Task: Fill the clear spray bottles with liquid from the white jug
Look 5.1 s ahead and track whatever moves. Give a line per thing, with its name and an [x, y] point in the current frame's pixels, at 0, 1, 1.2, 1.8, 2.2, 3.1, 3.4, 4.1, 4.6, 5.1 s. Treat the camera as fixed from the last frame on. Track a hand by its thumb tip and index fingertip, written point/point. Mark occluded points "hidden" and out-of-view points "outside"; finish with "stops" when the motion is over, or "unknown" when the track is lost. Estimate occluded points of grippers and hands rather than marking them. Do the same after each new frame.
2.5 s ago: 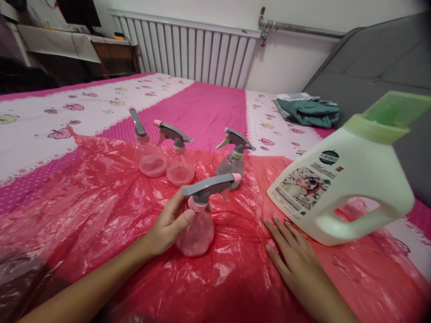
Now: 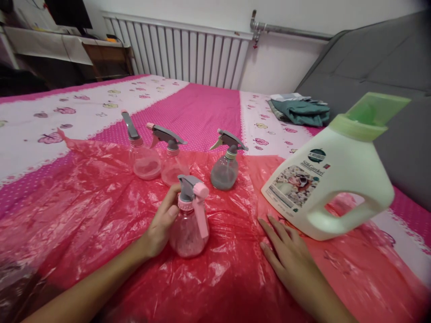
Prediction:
left hand: [176, 207]/[191, 194] [187, 213]/[193, 191] [190, 215]/[190, 197] [187, 210]/[196, 200] [182, 208]/[193, 196] [178, 201]/[195, 199] [177, 198]/[190, 195] [178, 198]/[198, 194] [181, 203]/[199, 206] [184, 207]/[195, 191]

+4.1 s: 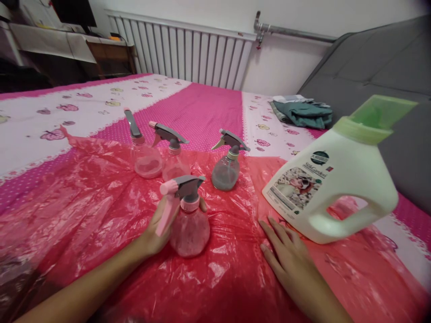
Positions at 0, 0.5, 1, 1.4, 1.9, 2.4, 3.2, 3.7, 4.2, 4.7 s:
left hand: [179, 197]/[199, 193] [182, 202]/[200, 205] [185, 206]/[196, 191] [182, 206]/[189, 193] [181, 204]/[194, 195] [180, 203]/[196, 195] [182, 205]/[198, 204] [179, 202]/[199, 206] [176, 198]/[191, 200] [182, 204]/[199, 194]

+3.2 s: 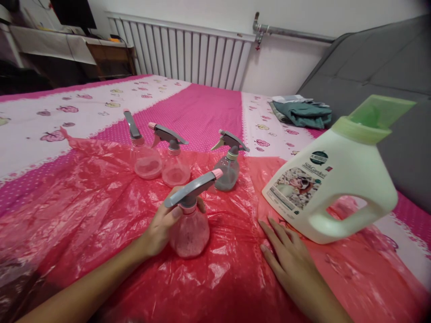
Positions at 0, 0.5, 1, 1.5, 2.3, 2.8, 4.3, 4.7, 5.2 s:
left hand: [182, 206]/[198, 205] [179, 203]/[199, 207] [176, 199]/[191, 201] [182, 205]/[199, 195] [183, 208]/[200, 202] unknown
right hand: [265, 243]/[258, 223] [265, 243]/[258, 223] [266, 243]/[258, 223] [265, 243]/[259, 223] [265, 243]/[258, 223] [265, 243]/[258, 223] [264, 243]/[258, 222] [264, 243]/[259, 222] [259, 235]/[254, 223]

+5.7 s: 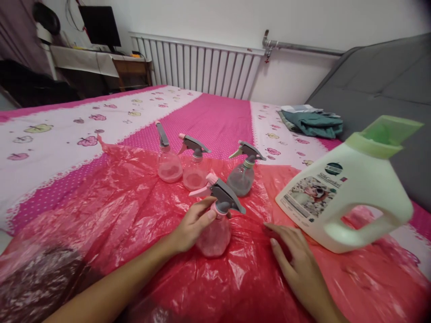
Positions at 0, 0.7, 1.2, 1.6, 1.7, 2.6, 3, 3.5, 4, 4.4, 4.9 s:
left hand: [219, 210]/[228, 213] [222, 213]/[229, 215] [220, 217]/[236, 214] [230, 248]/[238, 216] [229, 246]/[237, 217] [230, 242]/[230, 200] [232, 245]/[238, 210] [230, 245]/[237, 209] [231, 248]/[229, 200] [229, 236]/[226, 218] [225, 225]/[232, 216]
right hand: [271, 240]/[264, 227] [259, 240]/[252, 223] [223, 215]/[220, 197] [213, 214]/[222, 204] [213, 215]/[224, 209] [221, 214]/[219, 206] [227, 215]/[221, 213] [223, 219]/[227, 213] [226, 220]/[230, 211] [224, 224]/[226, 215] [214, 220]/[228, 209]

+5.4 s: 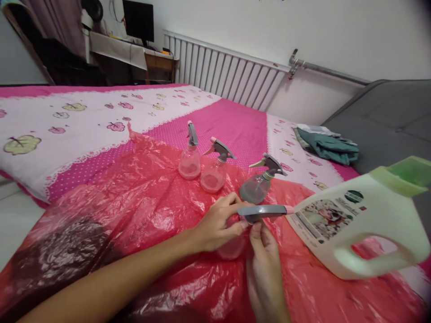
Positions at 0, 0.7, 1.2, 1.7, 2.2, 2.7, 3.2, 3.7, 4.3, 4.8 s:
left hand: [251, 223]/[258, 215] [250, 218]/[255, 215] [255, 219]/[256, 219] [251, 219]/[251, 225] [248, 233]/[254, 227] [245, 245]/[255, 222] [250, 250]/[256, 223] [245, 237]/[249, 215] [249, 230]/[258, 221] [251, 229]/[255, 221]
right hand: [253, 217]/[244, 213] [242, 222]/[245, 219] [241, 230]/[256, 212] [256, 226]/[244, 203] [250, 227]/[241, 213] [239, 214]/[249, 213] [241, 223]/[245, 210] [235, 210]/[252, 222] [247, 209]/[249, 204] [245, 225]/[252, 181]

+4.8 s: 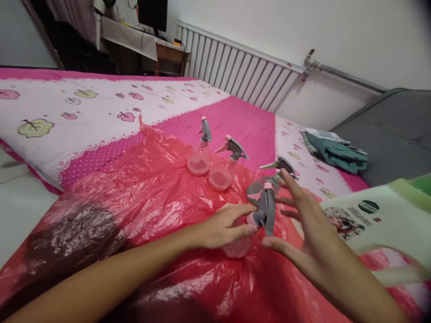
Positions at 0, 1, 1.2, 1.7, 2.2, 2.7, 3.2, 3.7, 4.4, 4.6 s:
clear pink spray bottle with grey trigger head: [242, 234] [242, 234] [241, 233] [241, 232] [243, 231] [244, 229] [244, 226] [245, 224] [170, 118] [169, 129]
left hand: [263, 229]/[265, 222] [261, 231]/[265, 214] [259, 230]/[263, 213] [253, 256]/[259, 223] [255, 250]/[257, 224] [258, 252]/[261, 217] [255, 261]/[260, 213] [253, 253]/[254, 208] [193, 136]/[176, 89] [185, 138]/[171, 113]
right hand: [260, 225]/[269, 181] [267, 199]/[255, 203] [274, 221]/[255, 208] [258, 216]/[253, 212] [250, 208]/[263, 216] [245, 219]/[245, 212] [247, 217]/[243, 208] [248, 215]/[246, 208] [234, 251]/[231, 237] [238, 253]/[238, 237]

